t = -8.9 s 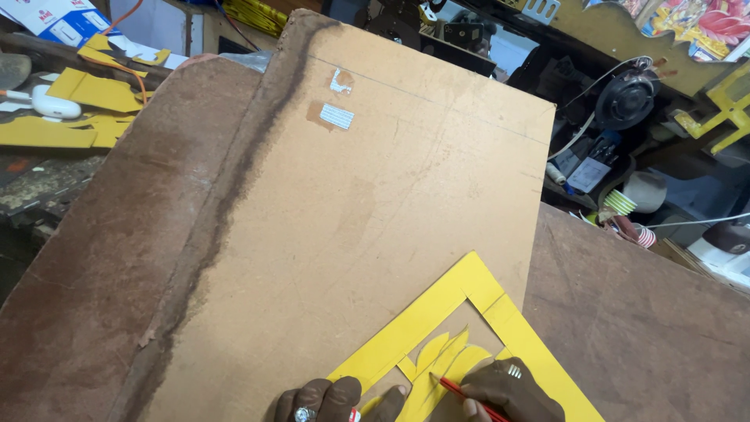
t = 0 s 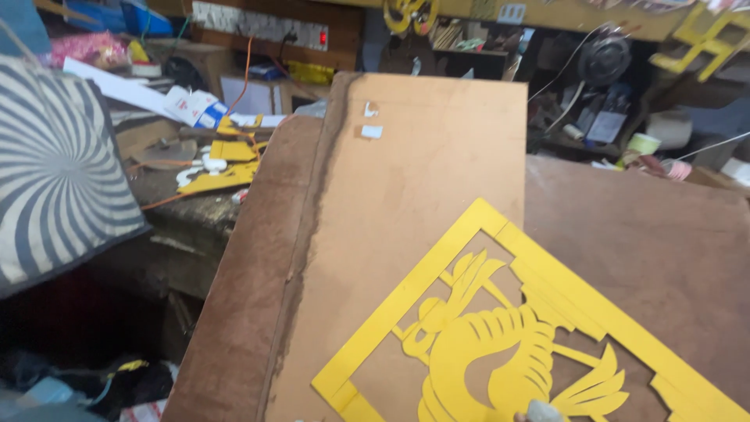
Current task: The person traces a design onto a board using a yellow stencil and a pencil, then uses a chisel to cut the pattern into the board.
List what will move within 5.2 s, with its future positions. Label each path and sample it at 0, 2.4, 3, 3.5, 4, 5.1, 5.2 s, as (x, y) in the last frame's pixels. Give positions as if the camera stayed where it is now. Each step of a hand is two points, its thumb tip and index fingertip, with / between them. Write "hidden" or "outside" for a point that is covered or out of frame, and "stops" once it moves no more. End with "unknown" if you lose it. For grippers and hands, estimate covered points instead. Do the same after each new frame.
yellow paper stencil sheet: (527, 346) hidden hidden (503, 327) (513, 338) (558, 344) (555, 343)
flat steel chisel: hidden hidden hidden hidden (613, 369) (568, 396) (546, 374)

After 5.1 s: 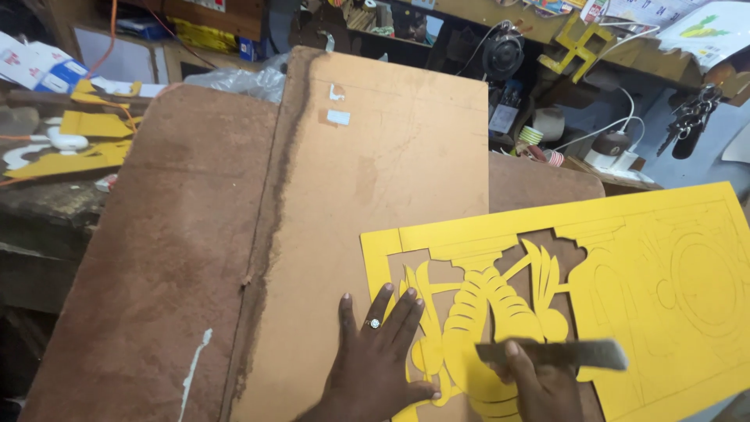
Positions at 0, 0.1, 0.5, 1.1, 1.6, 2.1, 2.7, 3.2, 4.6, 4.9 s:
flat steel chisel: (551, 354) (538, 340) (475, 284) (469, 259) (459, 246) (454, 250) (450, 255) (453, 261) (461, 252) (454, 250)
right hand: (507, 348)/(502, 356) (499, 338)/(489, 344) (437, 292)/(437, 303) (432, 270)/(436, 303) (420, 270)/(425, 278) (422, 278)/(425, 282) (422, 283)/(427, 289) (426, 292)/(433, 299) (424, 275)/(433, 291) (421, 273)/(425, 280)

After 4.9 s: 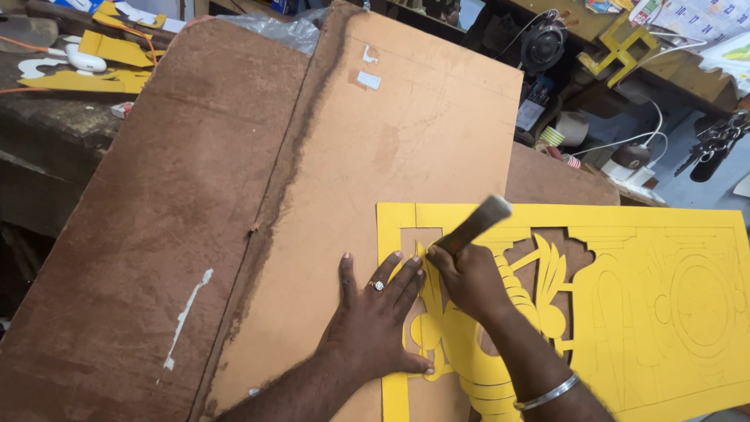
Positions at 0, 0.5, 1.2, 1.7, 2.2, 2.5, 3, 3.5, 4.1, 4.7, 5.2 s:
flat steel chisel: (469, 230) (450, 218) (458, 226) (460, 240) (460, 252) (484, 241) (476, 236) (458, 219) (454, 234) (452, 251) (477, 235)
right hand: (432, 248)/(435, 255) (426, 249)/(432, 255) (429, 259)/(436, 267) (431, 272)/(437, 279) (432, 285)/(440, 291) (445, 261)/(449, 285) (435, 253)/(437, 265) (429, 250)/(434, 256) (429, 263)/(439, 275) (431, 282)/(442, 291) (438, 254)/(441, 269)

